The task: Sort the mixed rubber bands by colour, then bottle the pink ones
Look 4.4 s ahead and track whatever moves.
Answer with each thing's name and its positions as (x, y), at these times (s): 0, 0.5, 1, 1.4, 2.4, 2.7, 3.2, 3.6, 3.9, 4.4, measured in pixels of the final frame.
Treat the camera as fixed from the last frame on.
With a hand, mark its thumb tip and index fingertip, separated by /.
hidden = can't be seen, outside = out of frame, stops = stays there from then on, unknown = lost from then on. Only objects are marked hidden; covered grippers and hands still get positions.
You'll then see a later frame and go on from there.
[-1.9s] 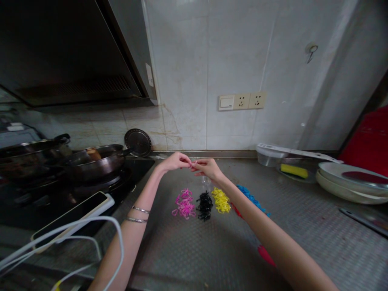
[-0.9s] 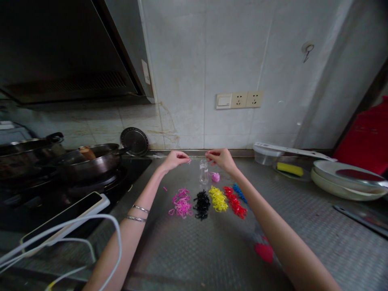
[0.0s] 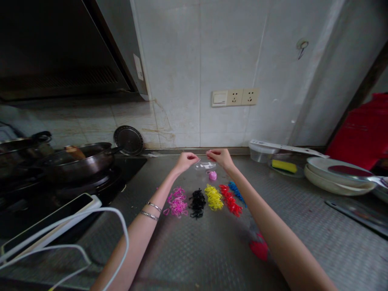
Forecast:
small clear bottle: (206, 166) (206, 164) (208, 159) (206, 156) (196, 147) (188, 150) (185, 167) (186, 170) (187, 172) (188, 174)
small bunch of pink rubber bands: (199, 159) (203, 164) (206, 165) hidden hidden hidden (211, 163) (201, 160) (197, 157) (190, 154)
left hand: (199, 160)/(199, 161) (203, 160)/(203, 161) (205, 163)/(206, 164) (196, 157)/(197, 155) (197, 153)/(194, 148) (191, 155)/(188, 150) (189, 175)/(188, 166) (190, 177)/(189, 169) stops
right hand: (207, 153)/(207, 155) (204, 160)/(205, 162) (205, 161)/(205, 162) (214, 156)/(218, 158) (220, 153)/(223, 155) (218, 153)/(221, 154) (210, 158)/(211, 155) (204, 155)/(202, 153) (200, 152)/(198, 150) (194, 148)/(190, 148)

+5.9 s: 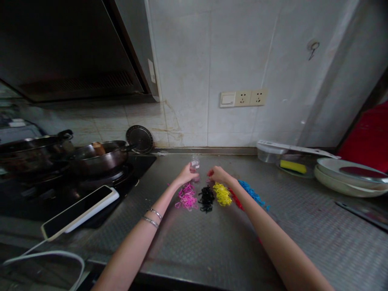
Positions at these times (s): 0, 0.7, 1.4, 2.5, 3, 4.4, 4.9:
single pink rubber band: (169, 185) (169, 185) (170, 186) (196, 154) hidden hidden hidden
left hand: (199, 176)/(196, 167) (173, 180)/(172, 178) (168, 186)/(167, 186) (195, 156)/(195, 155) (185, 167)/(184, 165) (186, 182)/(188, 184) (186, 178)/(188, 180)
right hand: (211, 178)/(207, 177) (210, 178)/(205, 178) (211, 166)/(206, 164) (205, 156)/(201, 154) (200, 155)/(196, 154) (193, 197)/(189, 198) (192, 194)/(188, 194)

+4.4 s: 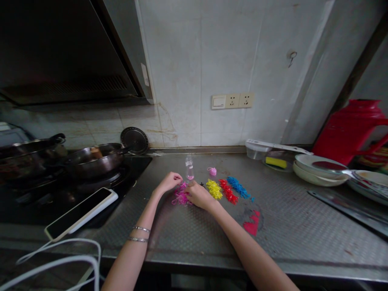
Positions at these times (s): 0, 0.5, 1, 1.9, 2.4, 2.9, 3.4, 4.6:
left hand: (182, 181)/(184, 182) (182, 177)/(183, 179) (181, 177)/(182, 178) (181, 178)/(183, 180) (181, 185)/(182, 185) (184, 200)/(186, 198) (181, 189)/(184, 189) (188, 155)/(189, 154)
right hand: (188, 195)/(185, 196) (187, 191)/(184, 192) (188, 186)/(186, 188) (190, 158)/(189, 157) (195, 173)/(192, 173) (193, 197)/(190, 199) (200, 201)/(195, 201) (211, 201)/(205, 201)

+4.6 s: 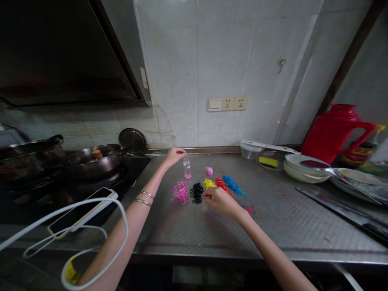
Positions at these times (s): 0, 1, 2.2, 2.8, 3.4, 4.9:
left hand: (186, 155)/(186, 155) (173, 174)/(174, 178) (172, 174)/(173, 179) (172, 174)/(173, 178) (172, 174)/(173, 179) (178, 187)/(179, 189)
right hand: (207, 198)/(201, 198) (184, 193)/(181, 193) (188, 159)/(186, 157) (186, 157)/(183, 155) (188, 157)/(184, 156) (192, 177)/(187, 177)

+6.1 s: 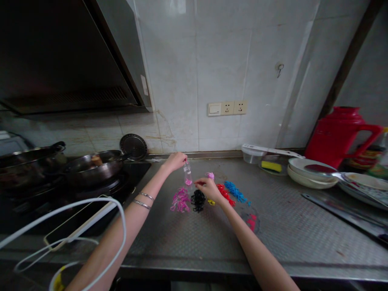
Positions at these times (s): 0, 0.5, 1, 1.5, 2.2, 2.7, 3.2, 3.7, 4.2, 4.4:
left hand: (185, 161)/(186, 163) (180, 163)/(181, 164) (176, 177)/(177, 182) (175, 177)/(176, 182) (175, 178)/(176, 183) (174, 178)/(176, 183) (174, 178)/(176, 183) (175, 178)/(176, 183) (178, 182)/(179, 185) (182, 189)/(184, 187)
right hand: (198, 185)/(193, 184) (197, 187)/(193, 186) (187, 203)/(185, 195) (183, 200)/(183, 199) (186, 197)/(182, 198) (188, 163)/(186, 162) (187, 163)/(185, 162) (188, 163)/(186, 163) (199, 179)/(196, 180) (199, 181)/(196, 182)

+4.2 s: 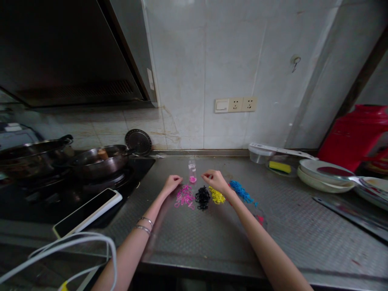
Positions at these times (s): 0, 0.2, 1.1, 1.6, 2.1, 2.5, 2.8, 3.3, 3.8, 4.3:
left hand: (183, 179)/(184, 182) (186, 186)/(188, 184) (187, 176)/(187, 177) (191, 159)/(189, 160) (192, 161)/(192, 162) (192, 160)/(192, 162) (192, 159)/(191, 161) (184, 171)/(184, 176) stops
right hand: (204, 177)/(201, 177) (204, 179)/(201, 180) (206, 181)/(201, 181) (207, 180)/(203, 181) (206, 180)/(203, 182) (206, 181)/(203, 182) (207, 180)/(203, 182) (196, 192)/(194, 190) (187, 200)/(187, 199) (187, 198)/(184, 196)

